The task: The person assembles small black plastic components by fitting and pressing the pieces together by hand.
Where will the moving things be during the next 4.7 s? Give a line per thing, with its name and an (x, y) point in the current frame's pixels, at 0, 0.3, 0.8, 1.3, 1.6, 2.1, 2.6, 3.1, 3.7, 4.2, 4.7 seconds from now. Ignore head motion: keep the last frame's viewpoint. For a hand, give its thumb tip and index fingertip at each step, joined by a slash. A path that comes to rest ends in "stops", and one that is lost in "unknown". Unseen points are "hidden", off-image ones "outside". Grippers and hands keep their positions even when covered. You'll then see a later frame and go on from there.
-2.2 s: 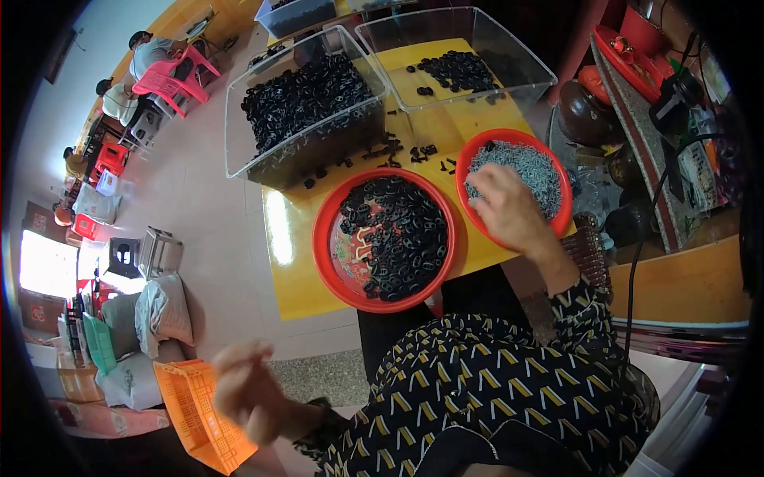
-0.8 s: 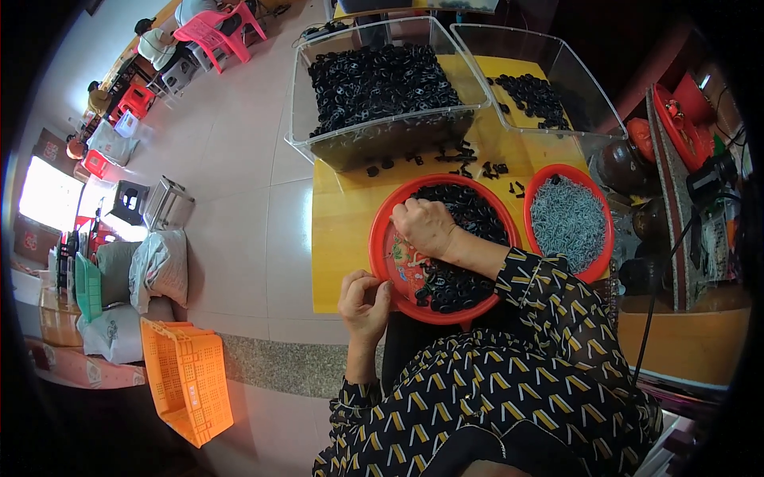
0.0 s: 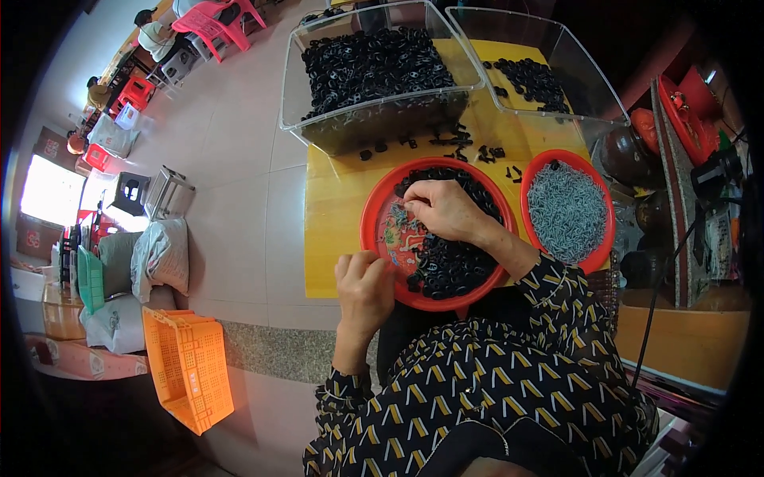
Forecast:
small black plastic lever piece: hidden hidden hidden hidden (443, 232) (448, 252) (461, 251) (455, 259) (451, 262) (450, 265) (456, 266)
left hand: (386, 268)/(381, 261) (402, 254)/(398, 245) (406, 256)/(404, 247) (403, 252)/(403, 245) (420, 257)/(420, 250) (440, 260)/(439, 251) (437, 259)/(437, 254) (434, 259)/(437, 258) (438, 262)/(440, 259) (443, 266)/(444, 265) (452, 267)/(453, 270)
right hand: (410, 205)/(410, 201) (443, 211)/(443, 208) (434, 236)/(432, 233) (435, 233)/(431, 227) (449, 233)/(442, 227) (453, 248)/(451, 249) (467, 250)/(457, 245) (462, 256)/(454, 253) (454, 266)/(453, 260) (455, 268)/(455, 263) (461, 266)/(456, 266)

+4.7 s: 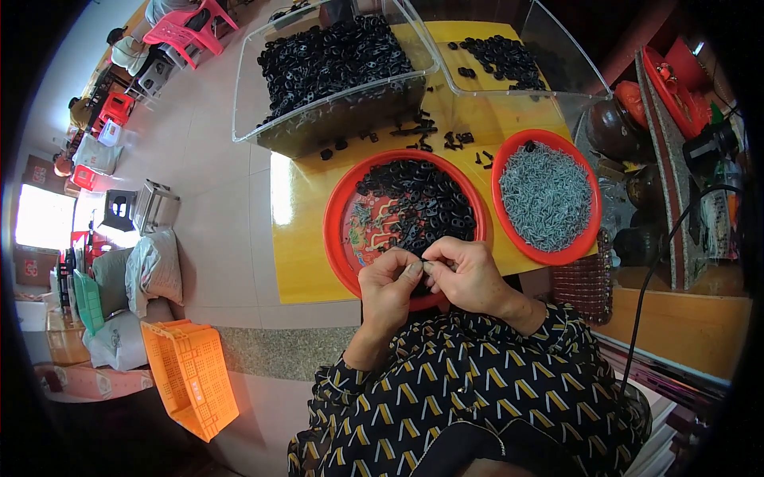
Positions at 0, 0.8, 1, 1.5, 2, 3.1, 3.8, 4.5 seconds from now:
small black plastic lever piece: (424, 264) (446, 236) (448, 238) (430, 246) (422, 258) stops
black plastic buckle shell: hidden hidden hidden (411, 248) (415, 259) stops
left hand: (420, 264)/(421, 268) (411, 188)/(411, 175) (411, 194)/(411, 184) (408, 252)/(409, 235) (416, 266)/(413, 250) (418, 274)/(413, 255) stops
right hand: (429, 263)/(424, 263) (449, 241)/(448, 235) (451, 241)/(450, 238) (439, 245)/(438, 245) (428, 256)/(425, 254) (427, 264)/(430, 259) (425, 267)/(425, 262) (424, 262)/(423, 262)

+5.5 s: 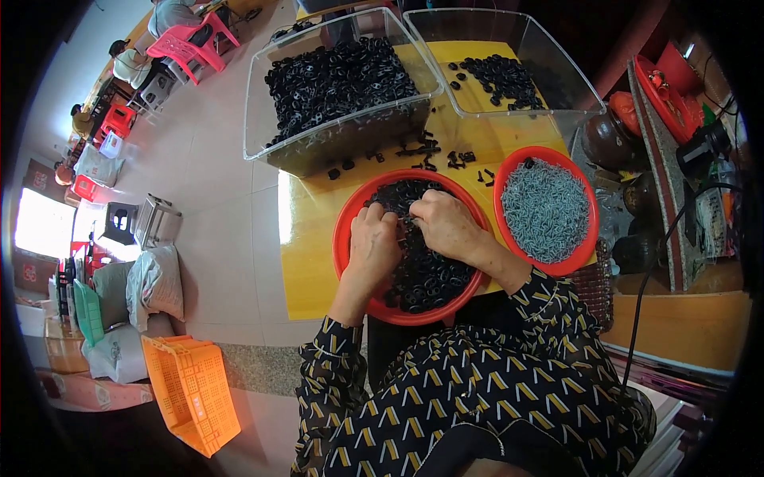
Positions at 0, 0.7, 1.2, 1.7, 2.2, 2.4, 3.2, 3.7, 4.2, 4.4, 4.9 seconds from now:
small black plastic lever piece: hidden (413, 225) (442, 235) (442, 247) (439, 272) (435, 282) (424, 290) (423, 293) (431, 275) (433, 270) (445, 254)
left hand: (395, 232)/(395, 225) (398, 236)/(403, 228) (401, 226)/(404, 223) (401, 244)/(401, 237) (407, 276)/(407, 269) (405, 287)/(406, 280) (413, 295)/(409, 279) (417, 294)/(417, 289) (427, 278)/(427, 272) (425, 274)/(425, 264) (396, 218)/(404, 202)
right hand: (420, 219)/(422, 217) (419, 227)/(417, 224) (447, 236)/(442, 234) (446, 249)/(446, 247) (443, 273)/(438, 269) (439, 282)/(433, 278) (430, 292)/(423, 283) (430, 293)/(425, 288) (437, 277)/(429, 272) (441, 268)/(433, 261) (449, 259)/(443, 249)

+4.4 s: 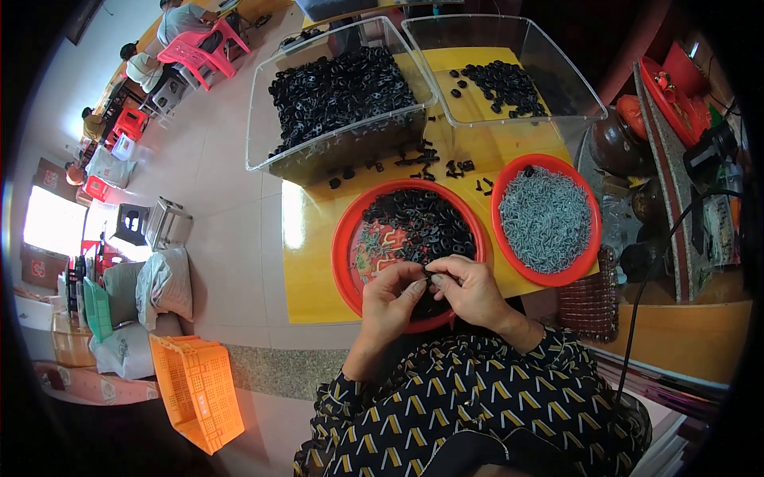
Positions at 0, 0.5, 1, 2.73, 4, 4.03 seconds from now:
small black plastic lever piece: (430, 278) (442, 263) (436, 271) (423, 280) stops
black plastic buckle shell: hidden hidden (411, 267) (398, 283) (418, 287) (418, 287)
left hand: (422, 282)/(422, 272) (397, 226)/(405, 210) (407, 270)/(410, 260) (391, 282)/(391, 272) (421, 299)/(417, 276) (421, 300)/(417, 276)
right hand: (438, 277)/(430, 270) (446, 267)/(441, 258) (442, 271)/(437, 269) (429, 279)/(428, 275) (428, 287)/(429, 282) (428, 288)/(428, 283)

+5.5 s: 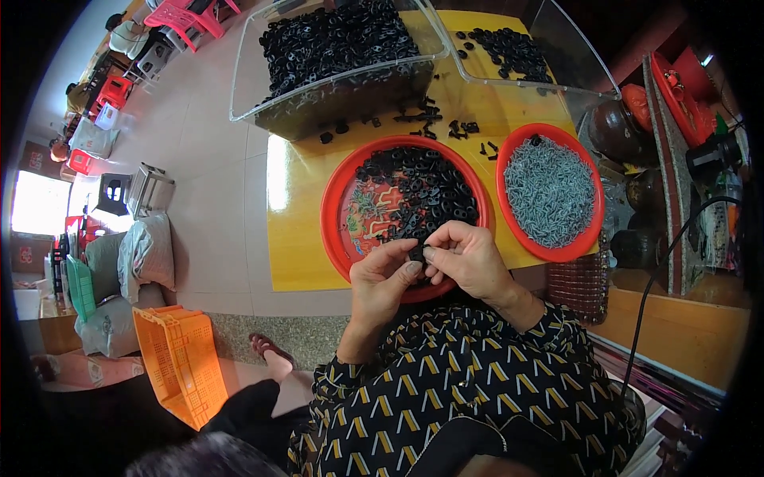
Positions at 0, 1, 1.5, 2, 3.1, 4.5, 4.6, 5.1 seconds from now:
left hand: (417, 265)/(413, 241) (423, 268)/(420, 245) (420, 262)/(419, 241) (424, 269)/(419, 241) (393, 205)/(397, 201) (412, 245)/(414, 242) (412, 248)/(414, 246) (406, 250)/(402, 238)
right hand: (427, 252)/(426, 248) (431, 259)/(429, 257) (425, 253)/(427, 251) (426, 252)/(425, 250) (426, 204)/(423, 198) (426, 255)/(423, 248) (429, 252)/(429, 246) (433, 246)/(426, 242)

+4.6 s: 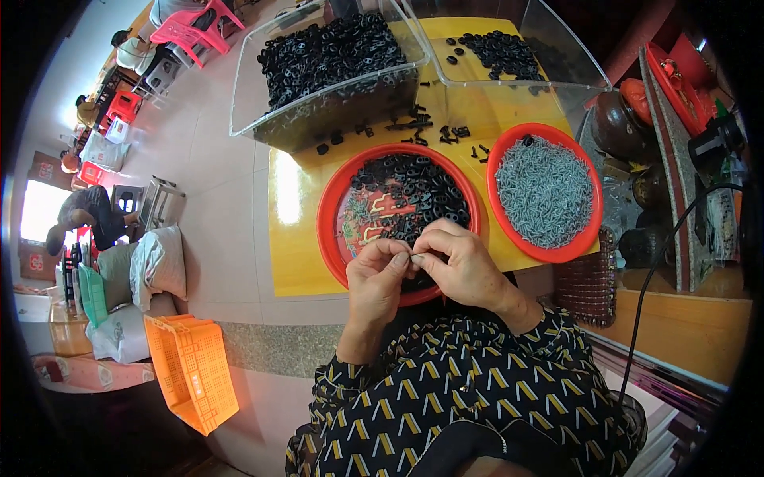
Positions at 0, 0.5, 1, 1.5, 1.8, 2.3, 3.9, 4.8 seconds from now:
left hand: (403, 252)/(405, 250) (397, 254)/(394, 243) (397, 255)/(391, 243) (400, 257)/(392, 246) (401, 259)/(395, 246) (410, 256)/(405, 249) (392, 259)/(390, 237) (405, 266)/(401, 242)

